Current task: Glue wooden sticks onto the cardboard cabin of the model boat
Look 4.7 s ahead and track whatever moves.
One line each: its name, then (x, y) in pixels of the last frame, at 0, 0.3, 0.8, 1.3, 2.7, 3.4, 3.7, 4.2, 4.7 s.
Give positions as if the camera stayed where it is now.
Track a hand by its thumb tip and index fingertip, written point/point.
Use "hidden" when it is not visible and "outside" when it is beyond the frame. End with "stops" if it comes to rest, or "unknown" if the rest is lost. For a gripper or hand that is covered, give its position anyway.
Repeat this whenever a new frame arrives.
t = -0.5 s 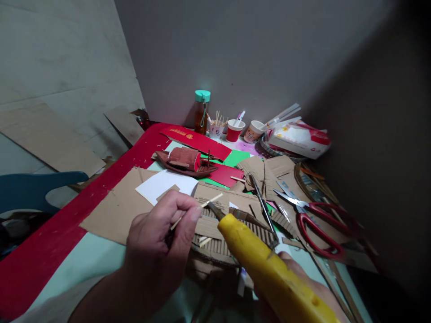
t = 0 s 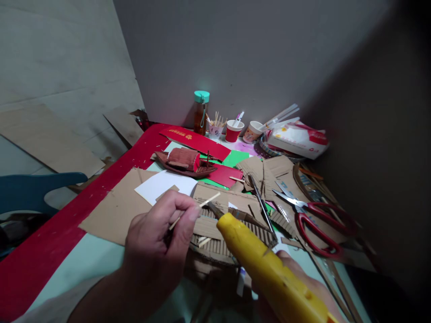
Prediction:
yellow hot glue gun: hidden hidden (346, 232) (299, 232) (321, 256) stops
long wooden stick: (197, 208) (202, 203) (203, 201) (224, 218) (262, 232) (251, 225) (254, 204) (254, 183) (257, 184)
left hand: (188, 207)/(192, 223) (190, 203)/(191, 222) (202, 203)/(191, 217) (234, 217)/(208, 227) (247, 226)/(262, 237) (237, 223)/(250, 237) (245, 203)/(246, 213) (250, 183)/(251, 193) (252, 182)/(251, 191)

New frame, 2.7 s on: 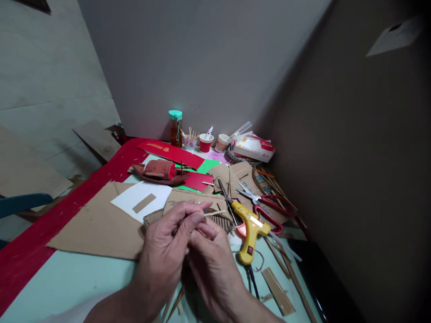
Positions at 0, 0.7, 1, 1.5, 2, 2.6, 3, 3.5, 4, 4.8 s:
long wooden stick: (211, 214) (204, 210) (207, 196) (209, 181) (212, 182) (205, 182) (216, 200) (217, 210) (217, 210) (215, 208)
short wooden stick: hidden hidden hidden hidden hidden hidden (228, 194) (221, 201) (220, 203) (219, 204)
left hand: (201, 211)/(211, 218) (195, 211)/(203, 219) (200, 195)/(202, 203) (206, 182)/(207, 189) (208, 181)/(209, 188) (199, 174)/(189, 196) (207, 189)/(200, 211) (208, 197)/(202, 218) (206, 195)/(201, 218) (207, 195)/(198, 218)
right hand: (177, 232)/(182, 223) (167, 231)/(172, 227) (171, 220)/(177, 223) (182, 193)/(188, 195) (185, 200)/(188, 197) (243, 180)/(240, 180) (233, 189)/(233, 188) (221, 192)/(221, 193) (219, 196)/(220, 198) (219, 197)/(219, 199)

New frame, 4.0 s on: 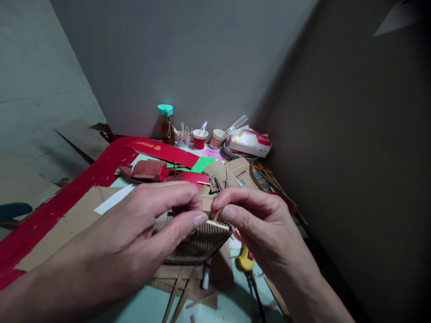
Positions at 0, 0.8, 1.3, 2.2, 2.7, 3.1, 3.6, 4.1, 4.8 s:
long wooden stick: (213, 223) (211, 221) (208, 212) (210, 213) (206, 198) (207, 200) stops
short wooden stick: (216, 215) (215, 217) (215, 216) (212, 206) (205, 190) stops
left hand: (200, 205)/(193, 234) (201, 205)/(191, 233) (206, 202)/(190, 231) (205, 200)/(186, 227) (200, 185)/(187, 209) (204, 181)/(207, 193) (208, 189)/(203, 203) (207, 192)/(203, 205) (212, 189)/(211, 184)
right hand: (215, 206)/(216, 209) (214, 207)/(214, 213) (216, 207)/(214, 210) (228, 189)/(227, 171) (216, 199)/(214, 205) (215, 199)/(211, 208) (211, 201)/(207, 207) stops

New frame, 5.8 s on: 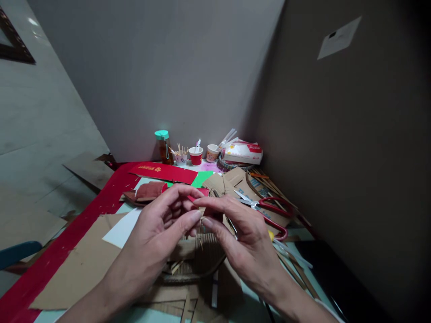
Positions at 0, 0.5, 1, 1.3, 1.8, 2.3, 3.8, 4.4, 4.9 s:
long wooden stick: (201, 219) (198, 215) (198, 214) (201, 213) (193, 221) (195, 231) (194, 237) (195, 240) (195, 241)
short wooden stick: (200, 212) (202, 213) (202, 209) (203, 208) (196, 216) (197, 226) (197, 232) stops
cardboard cabin piece with window: (183, 247) (183, 247) (183, 247) (183, 247) (183, 247) (170, 236) (173, 226) (181, 234) (183, 235)
left hand: (204, 206)/(207, 200) (188, 188)/(201, 193) (180, 188)/(191, 198) (175, 195)/(174, 203) (168, 219)/(169, 223) (159, 214)/(171, 208) (171, 207)/(169, 204) (170, 220)/(171, 216) (170, 221)/(173, 221)
right hand: (203, 217)/(190, 205) (205, 212)/(195, 202) (207, 214)/(197, 197) (210, 212)/(205, 192) (202, 217)/(198, 202) (207, 229)/(202, 230) (207, 232)/(205, 237) (209, 235)/(207, 243) (209, 235)/(207, 243)

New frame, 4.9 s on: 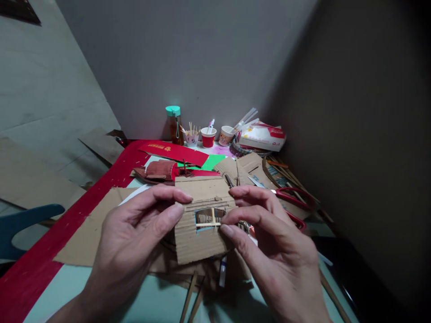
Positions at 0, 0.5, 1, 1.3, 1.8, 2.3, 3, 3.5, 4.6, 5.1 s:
long wooden stick: (210, 224) (210, 224) (209, 224) (207, 224) (206, 223) (203, 224) (201, 225) (198, 228) (208, 217) (192, 223)
short wooden stick: (213, 218) (214, 219) (213, 219) (211, 217) (209, 218) (205, 219) (200, 220) (200, 221) (212, 212) (196, 221)
cardboard cabin piece with window: (202, 218) (203, 216) (204, 214) (204, 213) (203, 210) (201, 208) (195, 213) (195, 216) (198, 222) (195, 218)
left hand: (183, 199)/(186, 200) (184, 200)/(184, 200) (184, 198)/(187, 199) (184, 199)/(188, 199) (194, 202)/(183, 173) (197, 205)/(176, 170) (199, 210)/(186, 179) (192, 206)/(183, 178) (199, 217)/(200, 207) (198, 217)/(189, 219)
right hand: (225, 220)/(224, 229) (226, 221)/(224, 228) (225, 221)/(224, 228) (225, 219)/(222, 229) (222, 219)/(218, 227) (219, 220)/(216, 229) (213, 222)/(209, 232) (213, 223)/(212, 230) (228, 217)/(224, 224) (245, 221)/(242, 205)

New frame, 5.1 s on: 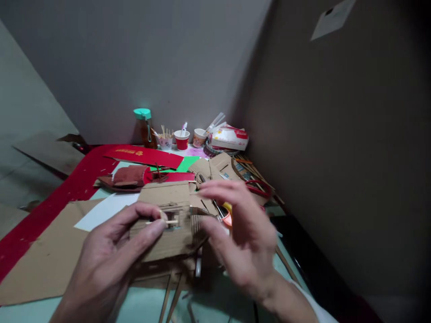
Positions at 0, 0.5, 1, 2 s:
yellow hot glue gun: (228, 207) (234, 214) (252, 204) (245, 169)
long wooden stick: (164, 223) (157, 211) (136, 215) (103, 246)
short wooden stick: (168, 220) (155, 216) (141, 212) (104, 250)
cardboard cabin piece with window: (168, 218) (152, 211) (131, 205) (155, 226)
left hand: (169, 215)/(162, 219) (157, 205)/(152, 208) (137, 207)/(138, 216) (109, 251)/(115, 251)
right hand: (208, 211)/(204, 198) (237, 226)/(240, 211) (252, 218)/(259, 215) (194, 191)/(203, 173)

